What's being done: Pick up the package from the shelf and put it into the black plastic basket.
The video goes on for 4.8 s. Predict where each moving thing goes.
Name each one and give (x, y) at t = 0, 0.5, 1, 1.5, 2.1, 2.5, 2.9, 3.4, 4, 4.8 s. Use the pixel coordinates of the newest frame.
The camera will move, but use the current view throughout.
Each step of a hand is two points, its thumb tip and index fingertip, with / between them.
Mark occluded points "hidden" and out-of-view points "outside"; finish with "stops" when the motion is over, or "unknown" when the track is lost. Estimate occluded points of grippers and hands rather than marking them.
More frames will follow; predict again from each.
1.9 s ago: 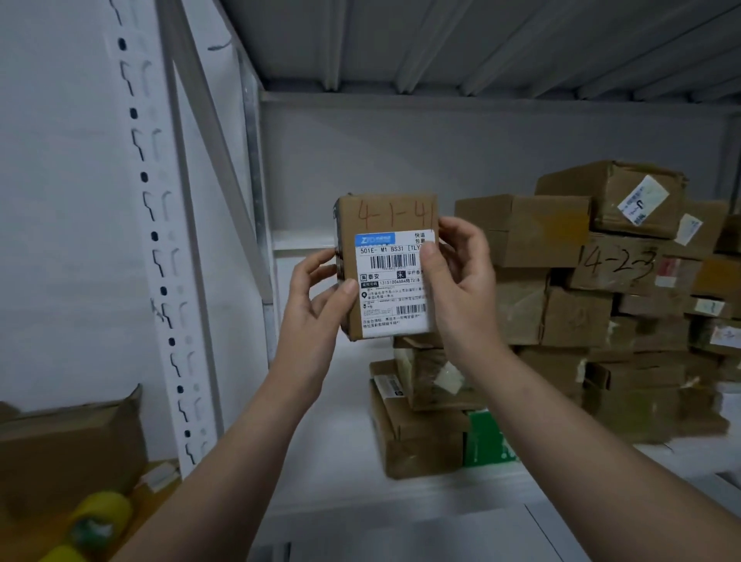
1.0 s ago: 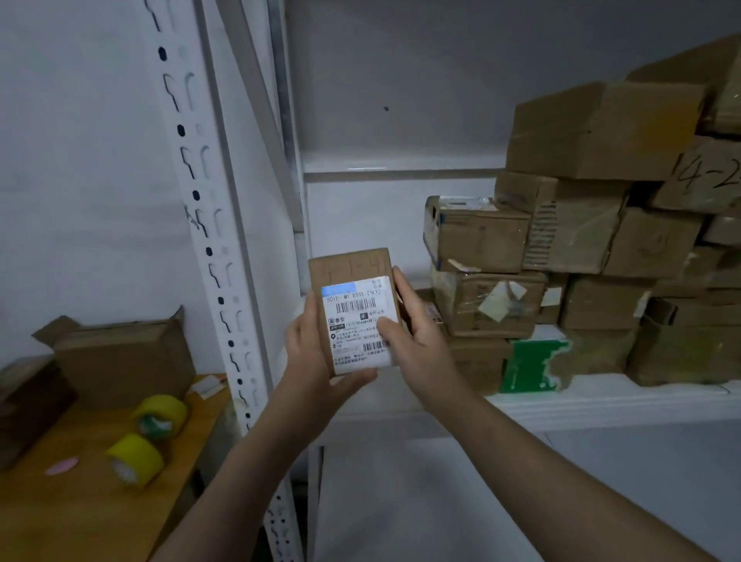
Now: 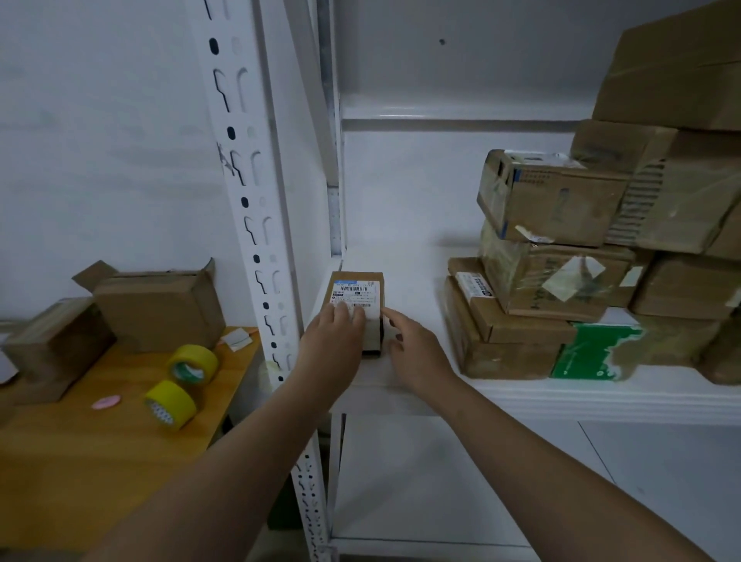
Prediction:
large cardboard box with orange patch and yellow note: (677, 70) (677, 70) (677, 70) (700, 80) (658, 69) (700, 10) (682, 53) (702, 117) outside outside
left hand: (353, 330)/(359, 296) (475, 293)/(479, 244) outside (720, 123)/outside (653, 174)/outside (740, 83)/outside (732, 58)/(726, 13) outside outside outside
right hand: (392, 333)/(380, 301) (553, 298)/(538, 270) outside outside outside outside outside outside outside outside

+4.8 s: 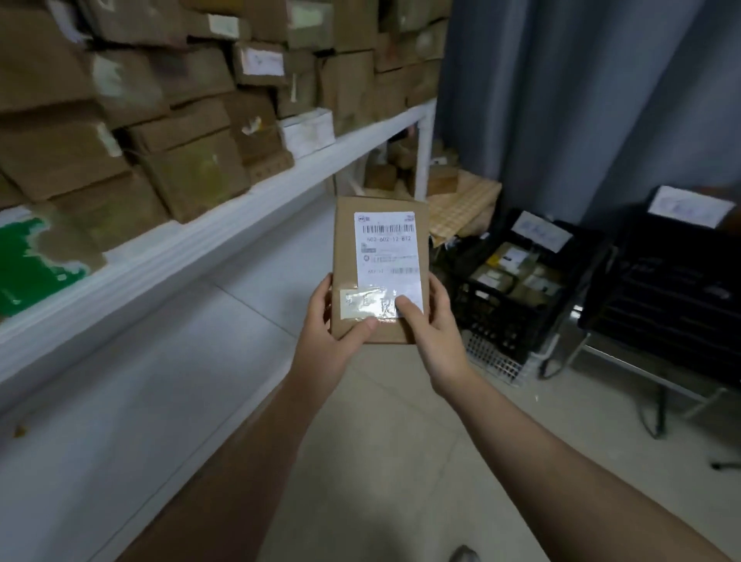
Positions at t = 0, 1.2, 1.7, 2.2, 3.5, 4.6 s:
large cardboard box with orange patch and yellow note: (381, 269) (534, 200) (531, 224) (527, 279) (522, 269) hidden
left hand: (373, 321)/(339, 272) (530, 185)/(513, 186) (530, 226)/(516, 217) (500, 273)/(499, 278) (497, 262)/(501, 257) (424, 143)/(416, 126)
right hand: (396, 300)/(416, 269) (544, 215)/(550, 212) (518, 234)/(540, 222) (513, 294)/(523, 265) (517, 266)/(523, 259) (451, 126)/(445, 120)

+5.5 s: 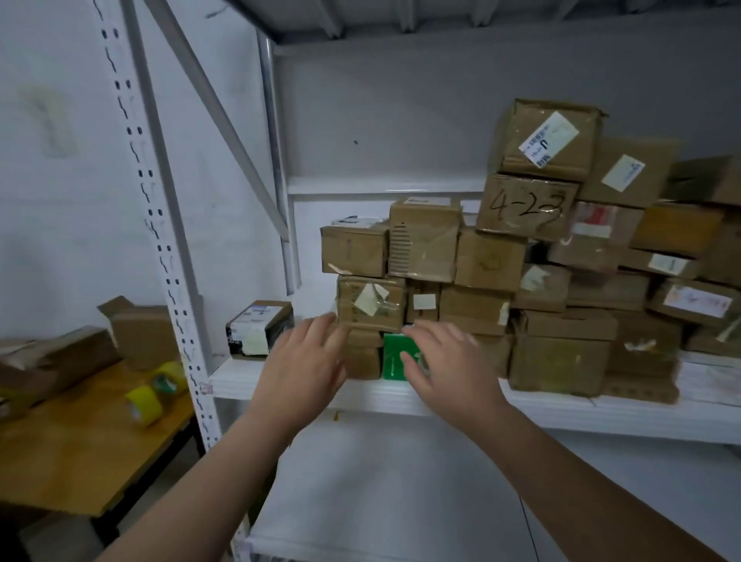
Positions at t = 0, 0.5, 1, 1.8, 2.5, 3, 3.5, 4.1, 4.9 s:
cardboard box with 032 label and red writing: (354, 247) (354, 247) (349, 231) (283, 195) (262, 258) (259, 294) (259, 293) (253, 292) (253, 292)
torn cardboard box marked 2-2-3 in blue: (425, 239) (425, 239) (425, 239) (425, 239) (425, 239) (425, 239) (425, 239) (427, 239) (430, 223)
left hand: (333, 373)/(335, 337) (330, 220)/(317, 212) (335, 217)/(337, 221) (250, 227)/(255, 197) (241, 278)/(241, 256) (244, 307)/(251, 277) (249, 297)/(255, 274) (372, 244)/(370, 208) (399, 222)/(399, 206)
right hand: (406, 354)/(404, 331) (363, 247)/(363, 204) (357, 229)/(379, 210) (280, 227)/(300, 196) (252, 280)/(280, 255) (262, 287)/(272, 292) (273, 285)/(274, 270) (403, 255)/(408, 235) (437, 226)/(455, 206)

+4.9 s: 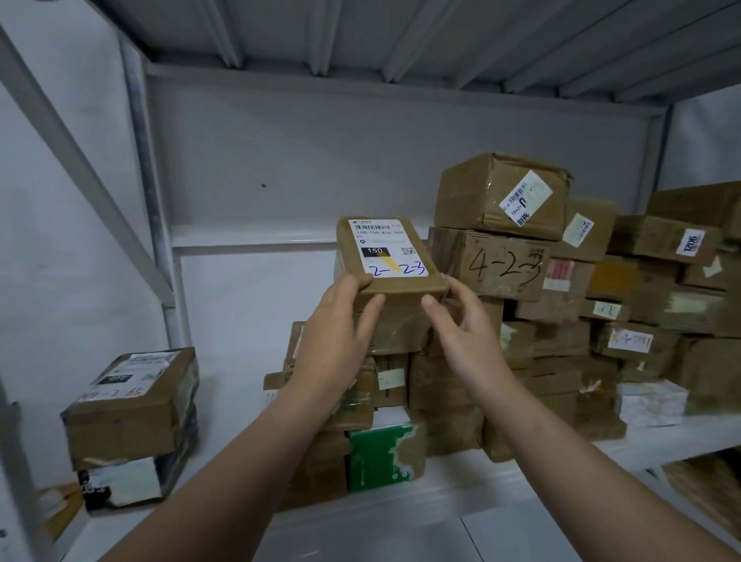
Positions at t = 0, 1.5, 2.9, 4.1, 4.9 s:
torn cardboard box marked 2-2-3 in blue: (389, 284) (215, 347) (207, 430) stops
taped cardboard box with 220 label marked 3-2-2: (347, 388) (347, 388) (347, 388) (329, 371) (320, 339)
left hand: (378, 294)/(372, 272) (120, 354)/(150, 328) (111, 420)/(133, 384) (298, 372)/(292, 343) (286, 404)/(257, 371)
right hand: (423, 295)/(435, 268) (120, 398)/(206, 316) (166, 436)/(210, 405) (344, 376)/(354, 350) (357, 378)/(368, 338)

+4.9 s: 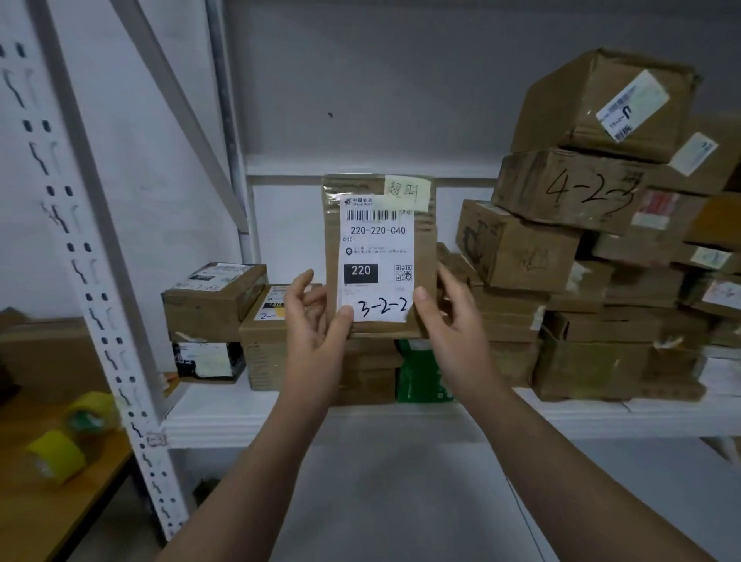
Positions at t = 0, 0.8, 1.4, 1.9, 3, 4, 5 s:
taped cardboard box with 220 label marked 3-2-2: (380, 256) (387, 273) (404, 336) (652, 515) outside outside outside
left hand: (347, 306)/(322, 272) (354, 337)/(340, 290) (363, 352)/(348, 305) (615, 544)/(558, 441) outside outside outside
right hand: (415, 289)/(428, 255) (433, 315)/(446, 275) (437, 363)/(466, 346) outside unknown

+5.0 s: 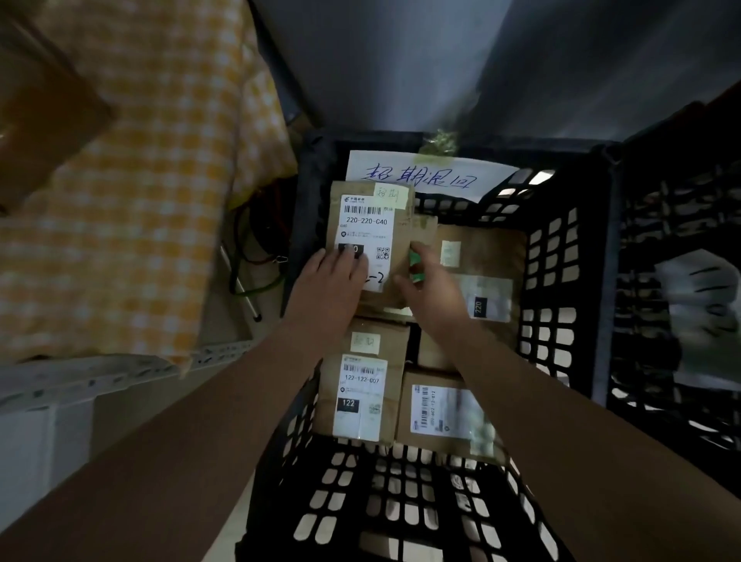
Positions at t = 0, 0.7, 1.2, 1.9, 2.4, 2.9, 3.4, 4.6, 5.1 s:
left hand: (355, 288)/(364, 243) (344, 396)/(344, 346) unknown
right hand: (397, 274)/(412, 239) (437, 376)/(439, 320) unknown

